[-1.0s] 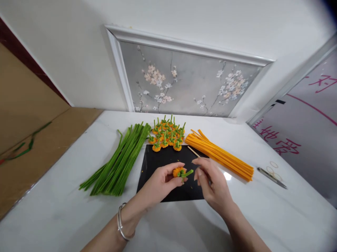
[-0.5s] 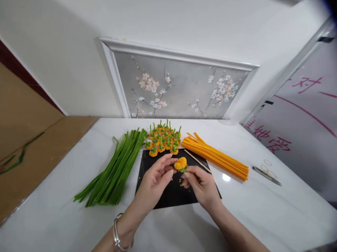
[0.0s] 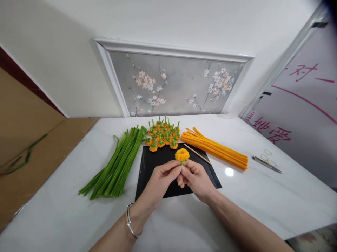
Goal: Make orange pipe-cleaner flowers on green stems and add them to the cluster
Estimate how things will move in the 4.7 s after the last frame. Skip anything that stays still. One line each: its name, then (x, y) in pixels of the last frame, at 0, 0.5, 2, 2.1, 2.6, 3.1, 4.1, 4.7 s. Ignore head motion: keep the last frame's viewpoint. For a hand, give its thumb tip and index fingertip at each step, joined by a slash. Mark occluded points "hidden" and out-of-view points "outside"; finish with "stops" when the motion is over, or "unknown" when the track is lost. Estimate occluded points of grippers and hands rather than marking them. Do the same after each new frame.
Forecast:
orange pipe-cleaner flower with green stem: (182, 155) (177, 155) (186, 163) (187, 163) (185, 163) (188, 168) (187, 175) (188, 170)
left hand: (182, 167)/(187, 170) (174, 164)/(178, 165) (184, 172)/(182, 168) (186, 173)/(186, 171) (188, 172)/(188, 176) (192, 177)/(190, 181) (187, 177)/(189, 176) (189, 178)/(188, 162)
right hand: (180, 166)/(178, 171) (184, 164)/(182, 163) (194, 166)/(191, 162) (194, 168)/(191, 163) (196, 170)/(193, 158) (191, 176)/(186, 160) (189, 177)/(187, 174) (191, 177)/(191, 170)

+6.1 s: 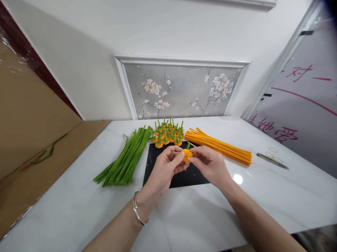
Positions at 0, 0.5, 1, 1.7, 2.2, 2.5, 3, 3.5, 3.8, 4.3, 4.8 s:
left hand: (186, 153)/(184, 153) (185, 152)/(186, 155) (186, 155)/(186, 154) (186, 156)/(188, 156) (184, 153)/(185, 154) (185, 153)/(186, 155) (186, 152)/(188, 153) (190, 159)/(189, 149) (188, 162)/(191, 153) (189, 161)/(189, 152) (190, 163)/(188, 148)

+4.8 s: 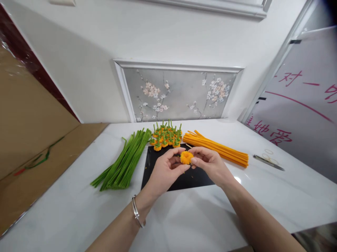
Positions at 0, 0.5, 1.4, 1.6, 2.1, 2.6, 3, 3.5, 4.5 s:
orange pipe-cleaner flower with green stem: (186, 157) (184, 158) (174, 162) (174, 162) (169, 162) (171, 146) (149, 144) (146, 150) (149, 145)
left hand: (189, 166)/(187, 151) (187, 164)/(186, 151) (182, 160)/(184, 155) (180, 161)/(184, 161) (177, 159)/(178, 157) (175, 159)/(176, 160) (185, 167)/(186, 170) (182, 165)/(182, 168) (179, 163)/(182, 162)
right hand: (191, 159)/(188, 154) (194, 154)/(189, 150) (186, 166)/(186, 174) (185, 166)/(186, 175) (183, 165)/(180, 169) (172, 144)/(172, 146) (151, 143)/(154, 144) (148, 145)/(150, 144) (201, 149)/(197, 151)

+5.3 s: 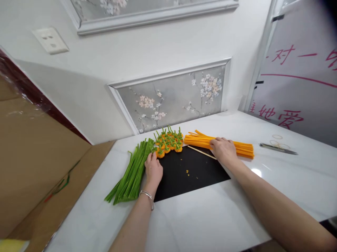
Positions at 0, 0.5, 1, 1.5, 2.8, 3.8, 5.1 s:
orange pipe cleaner: hidden hidden (209, 138) (219, 148) (214, 145) hidden (177, 220)
orange pipe cleaner: hidden hidden hidden hidden (213, 134) (218, 162) (194, 215)
left hand: (157, 160)/(157, 152) (159, 160)/(160, 153) (158, 157)/(160, 150) (175, 161)/(178, 156) (195, 137)/(198, 137) unknown
right hand: (212, 144)/(211, 146) (213, 146)/(212, 146) (215, 139)/(212, 138) (210, 144)/(209, 145) (208, 138)/(210, 130) (199, 151)/(194, 152) (194, 165)/(184, 168)

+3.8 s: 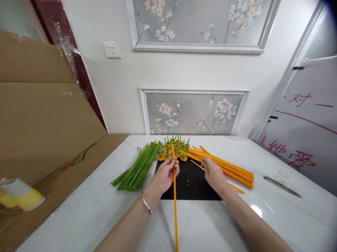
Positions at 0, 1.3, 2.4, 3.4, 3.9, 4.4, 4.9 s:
orange pipe cleaner: hidden (172, 219) (172, 213) (169, 211) (166, 219) stops
orange pipe cleaner: (220, 179) (188, 219) (194, 224) (216, 219) (216, 222) (215, 221) (218, 226)
right hand: (204, 164)/(199, 163) (197, 175)/(187, 176) (224, 211)/(218, 213) (188, 165)/(187, 167) (185, 168)/(184, 167) (183, 170)/(181, 167) (185, 170)/(180, 168)

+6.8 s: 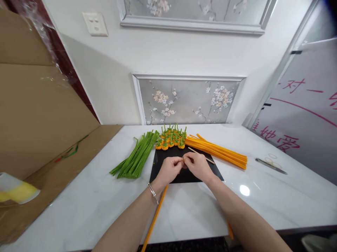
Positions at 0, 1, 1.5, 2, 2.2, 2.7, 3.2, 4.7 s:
orange pipe cleaner: (158, 210) (155, 208) (152, 206) (151, 207) (150, 208) (154, 205) (153, 211) (159, 203)
orange pipe cleaner: (224, 215) (224, 211) (221, 202) (223, 207) (224, 208) (226, 211) (232, 225) (228, 207)
left hand: (183, 163)/(186, 169) (184, 161)/(184, 166) (181, 157)/(178, 165) (185, 163)/(183, 168) (186, 166)/(183, 171) (182, 161)/(180, 166) (183, 165)/(183, 168) (182, 154)/(187, 167)
right hand: (186, 158)/(182, 164) (188, 158)/(182, 161) (188, 158)/(182, 153) (187, 160)/(183, 164) (188, 161)/(186, 167) (187, 158)/(181, 160) (187, 160)/(187, 166) (190, 155)/(184, 159)

